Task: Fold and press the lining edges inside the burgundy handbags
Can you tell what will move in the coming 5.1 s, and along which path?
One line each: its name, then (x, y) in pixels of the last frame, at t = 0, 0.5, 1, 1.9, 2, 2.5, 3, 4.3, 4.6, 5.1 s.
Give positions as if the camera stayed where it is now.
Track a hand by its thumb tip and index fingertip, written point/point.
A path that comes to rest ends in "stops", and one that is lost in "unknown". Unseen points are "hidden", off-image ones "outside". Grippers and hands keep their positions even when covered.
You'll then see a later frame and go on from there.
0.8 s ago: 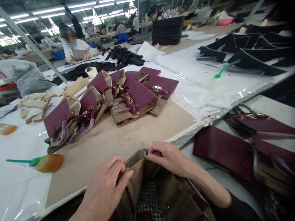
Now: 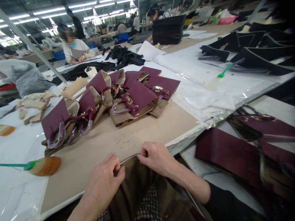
burgundy handbag with olive lining: (150, 192) (146, 196) (148, 196) (152, 201) (151, 200) (155, 197) (152, 204) (154, 197) (150, 205) (166, 211)
left hand: (121, 166)/(116, 173) (118, 171)/(116, 167) (116, 175)/(113, 179) (120, 174)/(115, 184) (121, 172)/(115, 182) (125, 172)/(126, 172) (124, 180)/(121, 178) (151, 169)/(154, 168) (140, 176)/(147, 177) (180, 192)/(187, 184)
right hand: (141, 155)/(145, 158) (141, 156)/(145, 159) (141, 157)/(145, 160) (146, 160)/(151, 165) (146, 161)/(151, 165) (147, 158)/(154, 162) (145, 161)/(137, 160) (187, 191)/(188, 173) outside/(191, 204) outside/(192, 198)

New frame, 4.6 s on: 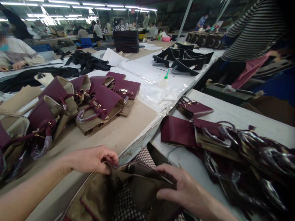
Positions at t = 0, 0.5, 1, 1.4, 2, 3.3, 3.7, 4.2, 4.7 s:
burgundy handbag with olive lining: (122, 195) (135, 193) (142, 200) (139, 194) (147, 186) (135, 186) (136, 190) (137, 194) (142, 204)
left hand: (110, 173)/(118, 172) (143, 172)/(148, 163) (155, 186)/(151, 190) (149, 182)/(141, 180) (145, 161)/(142, 166) (135, 162)/(135, 158) (136, 163)/(138, 162) (138, 163)/(136, 165) (130, 186)/(132, 174)
right hand: (159, 194)/(153, 177) (161, 189)/(154, 173) (161, 193)/(159, 167) (158, 192)/(155, 171) (165, 171)/(157, 165) (150, 165)/(141, 162) (151, 167)/(141, 163) (144, 170)/(142, 165) (146, 170)/(136, 169)

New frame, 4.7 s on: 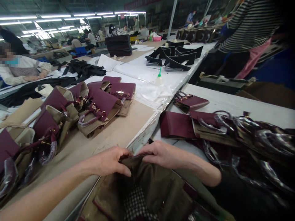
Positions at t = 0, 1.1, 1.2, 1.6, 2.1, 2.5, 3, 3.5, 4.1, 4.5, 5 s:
burgundy handbag with olive lining: (143, 190) (137, 188) (138, 188) (140, 190) (137, 192) (137, 195) (137, 196) (137, 190) (131, 192) (135, 191) (147, 196)
left hand: (131, 176)/(133, 167) (126, 171)/(123, 167) (126, 172)/(124, 167) (128, 175)/(128, 168) (128, 174)/(129, 167) (130, 175)/(130, 167) (130, 174)/(127, 168) (128, 162)/(127, 169) (116, 171)/(120, 161) (99, 191)/(105, 186) (105, 190)/(108, 191)
right hand: (145, 161)/(136, 161) (133, 164)/(133, 163) (133, 166)/(133, 164) (135, 168)/(132, 166) (132, 163)/(129, 161) (132, 164)/(131, 162) (136, 163)/(137, 163) (135, 160)/(130, 157) (129, 158)/(134, 164) (131, 156)/(131, 160) (126, 174)/(116, 161)

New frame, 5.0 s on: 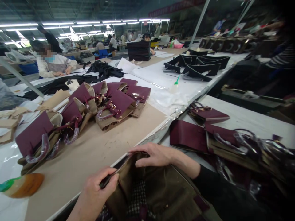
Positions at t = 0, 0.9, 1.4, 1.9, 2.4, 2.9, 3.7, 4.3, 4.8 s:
burgundy handbag with olive lining: (154, 189) (150, 193) (164, 184) (181, 180) (140, 188) (139, 188) (124, 179) (127, 176) (127, 179)
left hand: (118, 174)/(119, 177) (122, 172)/(118, 180) (159, 122)/(156, 116) (136, 180)/(131, 153) (113, 187)/(117, 188) (115, 186)/(118, 184) (103, 172)/(99, 178) (107, 171)/(104, 176) (119, 160)/(115, 166)
right hand: (137, 166)/(128, 153) (136, 161)/(133, 164) (164, 127)/(156, 123) unknown

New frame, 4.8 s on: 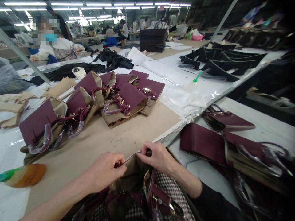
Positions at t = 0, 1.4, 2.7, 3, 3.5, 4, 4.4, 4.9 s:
burgundy handbag with olive lining: (136, 190) (159, 214) (160, 211) (158, 207) (160, 204) (159, 202) (159, 207) (156, 202)
left hand: (127, 167)/(122, 172) (143, 191)/(154, 174) (157, 180)/(150, 179) (157, 173)/(148, 173) (158, 167)/(151, 166) (161, 170)/(161, 169) (161, 173)/(158, 175) (144, 173)/(143, 159)
right hand: (140, 155)/(144, 157) (192, 212)/(179, 191) (189, 200)/(191, 207) (184, 192)/(184, 182) (184, 191)/(176, 183) (185, 189)/(177, 184) (188, 192)/(177, 184) (157, 175)/(155, 177)

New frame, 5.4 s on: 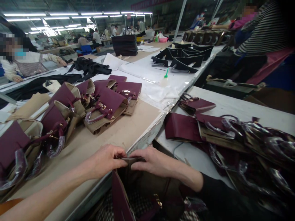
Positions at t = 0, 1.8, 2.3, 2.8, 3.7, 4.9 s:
burgundy handbag with olive lining: (143, 192) (151, 184) (139, 190) (145, 190) (139, 210) (149, 211)
left hand: (125, 164)/(123, 167) (130, 220)/(126, 189) (94, 191)/(100, 174) (99, 214)/(104, 187) (112, 200)/(112, 180) (132, 163)/(130, 159)
right hand: (134, 166)/(130, 163) (141, 128)/(144, 136) (154, 147)/(147, 147) (151, 146)/(145, 144) (147, 160)/(138, 156) (156, 170)/(151, 168)

